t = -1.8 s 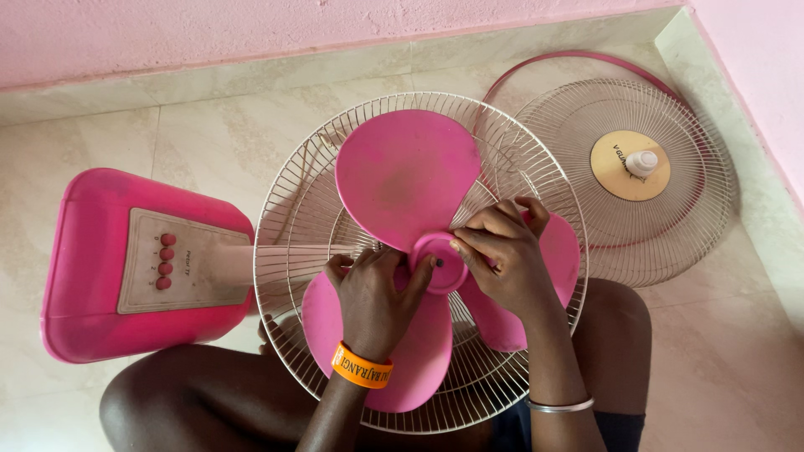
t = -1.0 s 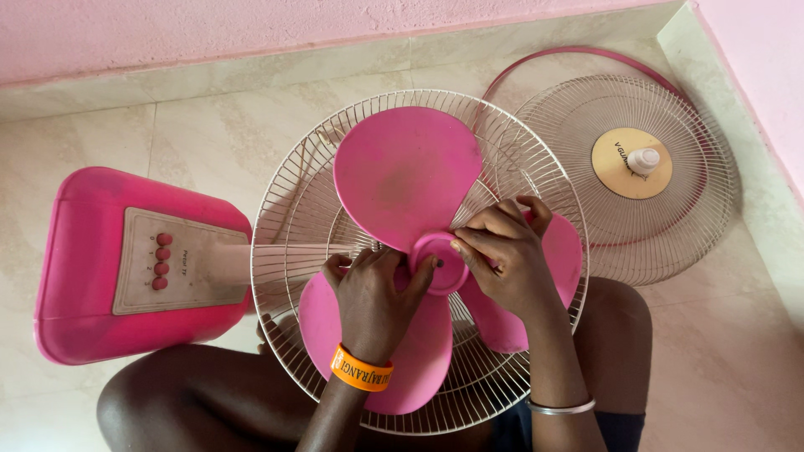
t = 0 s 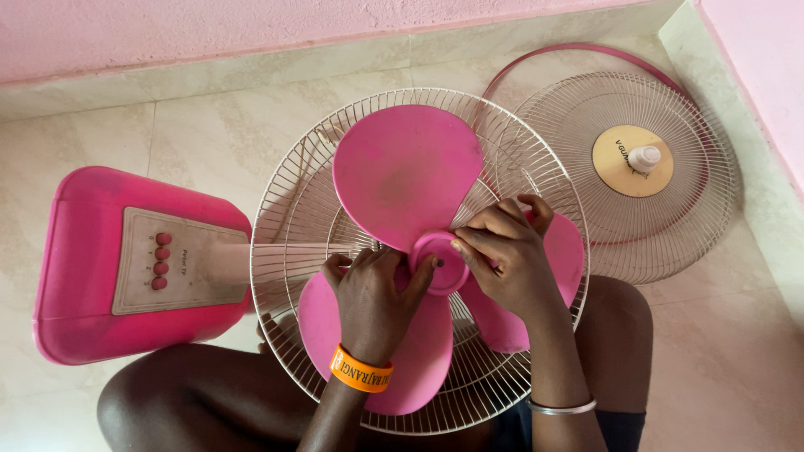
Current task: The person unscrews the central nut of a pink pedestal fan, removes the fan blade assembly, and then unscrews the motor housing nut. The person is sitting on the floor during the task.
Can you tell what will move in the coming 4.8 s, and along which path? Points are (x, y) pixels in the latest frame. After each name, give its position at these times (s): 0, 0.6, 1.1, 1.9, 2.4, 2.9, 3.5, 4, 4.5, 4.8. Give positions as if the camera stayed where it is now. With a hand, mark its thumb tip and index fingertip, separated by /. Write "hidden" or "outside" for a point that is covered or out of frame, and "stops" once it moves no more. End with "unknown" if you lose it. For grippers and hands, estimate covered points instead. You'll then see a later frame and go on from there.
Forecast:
left hand: (436, 262)/(415, 267) (433, 262)/(413, 262) (426, 265)/(400, 274) (406, 311)/(415, 293) (408, 297)/(405, 258) (433, 285)/(424, 248) (444, 280)/(428, 244) stops
right hand: (451, 244)/(453, 236) (451, 240)/(455, 233) (473, 248)/(469, 240) (500, 296)/(484, 278) (488, 278)/(461, 260) (483, 269)/(462, 252) (476, 270)/(467, 251) (467, 275)/(459, 254) stops

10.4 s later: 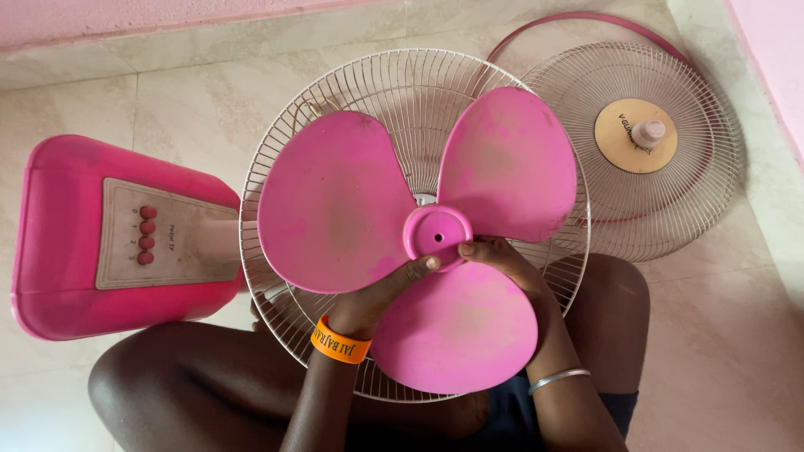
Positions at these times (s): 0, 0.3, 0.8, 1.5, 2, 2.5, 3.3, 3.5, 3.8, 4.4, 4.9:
pink three-blade fan propeller: (438, 237) (438, 237) (440, 240) (443, 239) (467, 231) (511, 223) (687, 189) (756, 179) (765, 146) (701, 135) (669, 133)
left hand: (432, 265)/(419, 227) (433, 266)/(420, 228) (435, 270)/(423, 226) (436, 272)/(425, 226) (436, 276)/(432, 233) (433, 274)/(436, 237) (402, 241)/(410, 223) (393, 232)/(403, 220) (388, 229)/(399, 217) (395, 230)/(404, 221) (399, 233)/(408, 224)
right hand: (463, 246)/(450, 222) (464, 248)/(453, 217) (468, 250)/(454, 221) (467, 251)/(455, 226) (494, 246)/(484, 223) (540, 261)/(536, 248) (722, 223)/(685, 195) (786, 215)/(744, 185) (780, 178)/(747, 144) (716, 149)/(677, 118) (682, 145)/(660, 125)

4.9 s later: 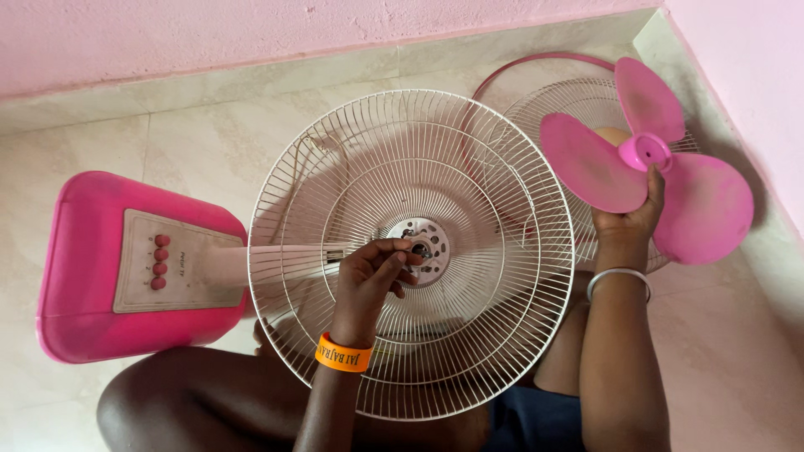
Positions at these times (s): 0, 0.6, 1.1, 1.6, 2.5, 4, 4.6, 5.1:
pink three-blade fan propeller: (647, 153) (649, 151) (658, 160) (664, 174) (658, 177) (655, 181) stops
left hand: (401, 255)/(409, 246) (403, 256)/(411, 247) (402, 255)/(412, 248) (402, 256)/(411, 247) (402, 255)/(412, 248) (401, 252)/(411, 246) (377, 244)/(386, 237) (393, 257)/(407, 228)
right hand: (659, 164)/(638, 146) (663, 158)/(639, 145) (668, 170)/(644, 147) (675, 185)/(649, 156) (667, 190)/(643, 173) (666, 227)/(651, 226) (473, 236)/(475, 215) (424, 273)/(432, 228)

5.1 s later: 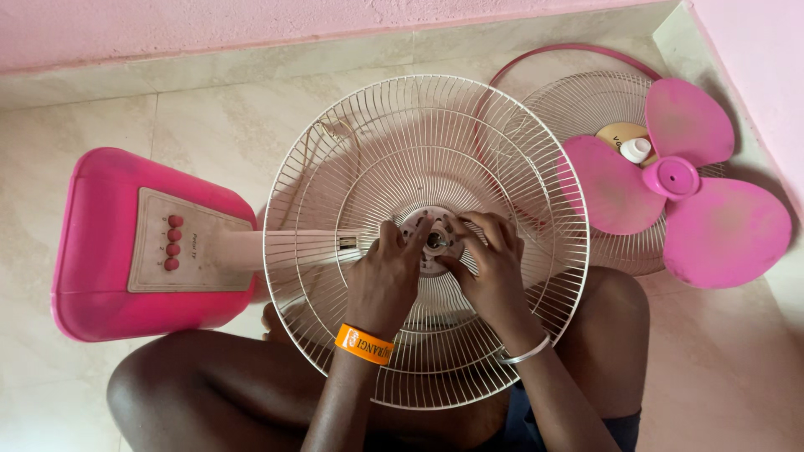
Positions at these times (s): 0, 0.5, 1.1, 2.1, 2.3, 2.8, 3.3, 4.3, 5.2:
left hand: (408, 247)/(423, 218) (429, 255)/(423, 222) (432, 254)/(419, 234) (447, 263)/(420, 221) (441, 261)/(416, 227) (441, 260)/(410, 252) (429, 260)/(421, 219) (444, 263)/(416, 231) (431, 257)/(415, 242)
right hand: (439, 264)/(449, 218) (454, 256)/(445, 227) (454, 252)/(449, 227) (451, 257)/(451, 228) (458, 252)/(455, 230) (455, 247)/(457, 243) (443, 265)/(454, 239) (452, 248)/(458, 240) (455, 250)/(459, 245)

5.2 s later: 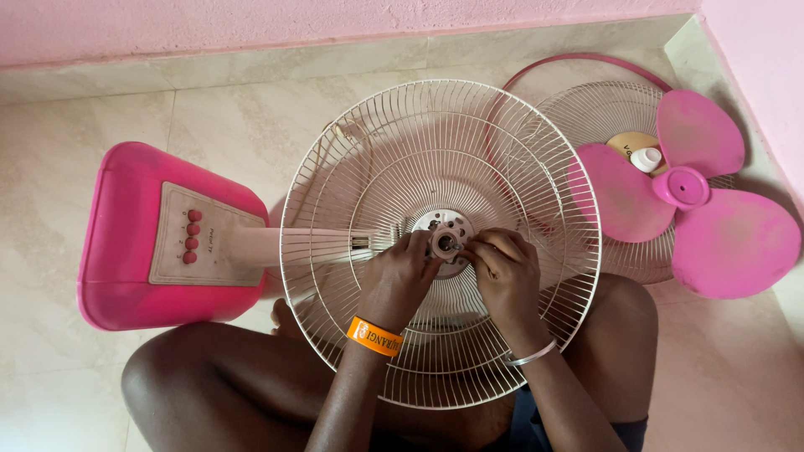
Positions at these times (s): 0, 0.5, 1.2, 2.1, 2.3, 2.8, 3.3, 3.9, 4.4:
left hand: (441, 258)/(425, 243) (449, 262)/(426, 233) (436, 264)/(421, 247) (442, 266)/(436, 222) (437, 262)/(434, 223) (441, 257)/(433, 232) (433, 261)/(429, 237) (408, 253)/(415, 229) (396, 238)/(407, 224)
right hand: (465, 252)/(469, 247) (457, 262)/(468, 242) (466, 251)/(470, 246) (451, 267)/(468, 241) (456, 264)/(466, 240) (466, 257)/(463, 233) (434, 274)/(461, 225) (419, 264)/(453, 224) (424, 263)/(451, 223)

